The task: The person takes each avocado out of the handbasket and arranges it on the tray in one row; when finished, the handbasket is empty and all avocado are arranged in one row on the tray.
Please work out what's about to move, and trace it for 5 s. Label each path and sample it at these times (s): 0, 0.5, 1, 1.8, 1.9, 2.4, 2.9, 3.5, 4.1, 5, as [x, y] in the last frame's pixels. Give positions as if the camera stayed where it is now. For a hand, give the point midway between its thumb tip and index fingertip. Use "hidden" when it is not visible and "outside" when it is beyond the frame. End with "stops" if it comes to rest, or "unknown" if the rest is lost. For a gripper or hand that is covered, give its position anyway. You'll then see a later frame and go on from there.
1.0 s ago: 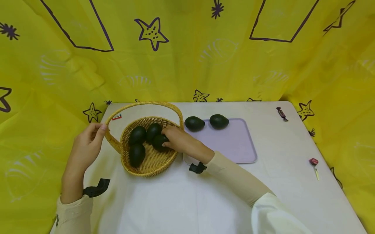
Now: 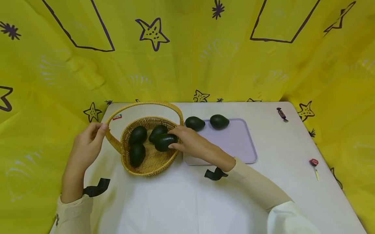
dark green avocado: [166, 142] [181, 140] [199, 135] [237, 122] [239, 122] stops
right hand: [171, 141] [188, 138] [208, 134] [247, 122] [248, 122] [249, 119] [249, 119] [250, 120] [250, 120] [240, 111]

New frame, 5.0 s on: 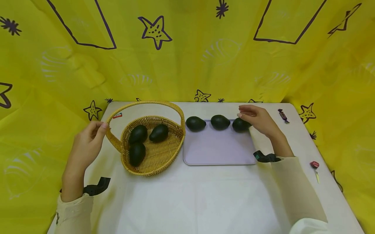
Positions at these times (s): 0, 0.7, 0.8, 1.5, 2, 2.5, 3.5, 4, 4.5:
right hand: [242, 111] [199, 133] [191, 137] [166, 146] [157, 144] [150, 141] [153, 145] [159, 135] [162, 135]

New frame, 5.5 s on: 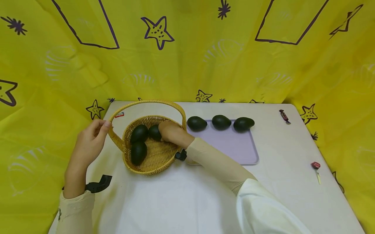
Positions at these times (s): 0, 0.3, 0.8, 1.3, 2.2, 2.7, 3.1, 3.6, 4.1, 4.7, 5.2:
dark green avocado: [157, 133] [157, 133] [157, 131] [158, 131] [159, 131] [160, 131] [163, 136] [181, 138] [201, 130] [203, 134] [199, 138]
right hand: [165, 138] [164, 137] [162, 132] [161, 131] [163, 132] [162, 128] [167, 133] [188, 136] [209, 129] [211, 132] [206, 136]

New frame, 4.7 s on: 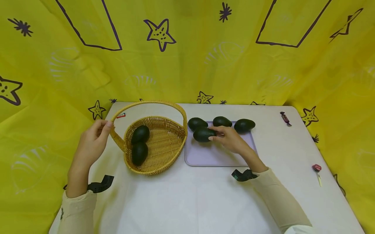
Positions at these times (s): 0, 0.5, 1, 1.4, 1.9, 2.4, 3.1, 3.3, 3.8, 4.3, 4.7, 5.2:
dark green avocado: [204, 135] [200, 139] [197, 141] [197, 142] [198, 142] stops
right hand: [212, 133] [207, 137] [204, 139] [204, 140] [203, 141] [202, 142] [199, 138] [194, 141] [173, 145] [156, 144] [148, 148] [140, 145]

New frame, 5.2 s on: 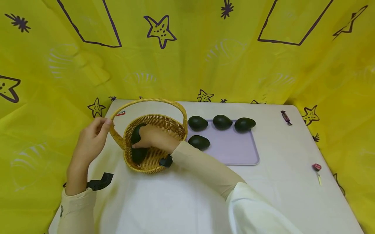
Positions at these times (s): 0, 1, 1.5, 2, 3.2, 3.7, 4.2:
dark green avocado: [139, 153] [140, 151] [140, 147] [140, 147] [140, 148] [144, 146] [150, 138]
right hand: [140, 144] [142, 152] [151, 147] [150, 147] [144, 145] [148, 142] [154, 137]

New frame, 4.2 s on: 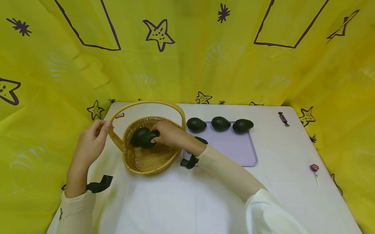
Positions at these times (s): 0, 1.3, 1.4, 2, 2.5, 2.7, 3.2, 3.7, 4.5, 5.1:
dark green avocado: [149, 139] [183, 144] [186, 145] [212, 137] [222, 138] [222, 139] stops
right hand: [153, 139] [190, 142] [193, 142] [221, 136] [231, 138] [231, 139] [230, 140] [229, 140] [229, 138] [227, 133]

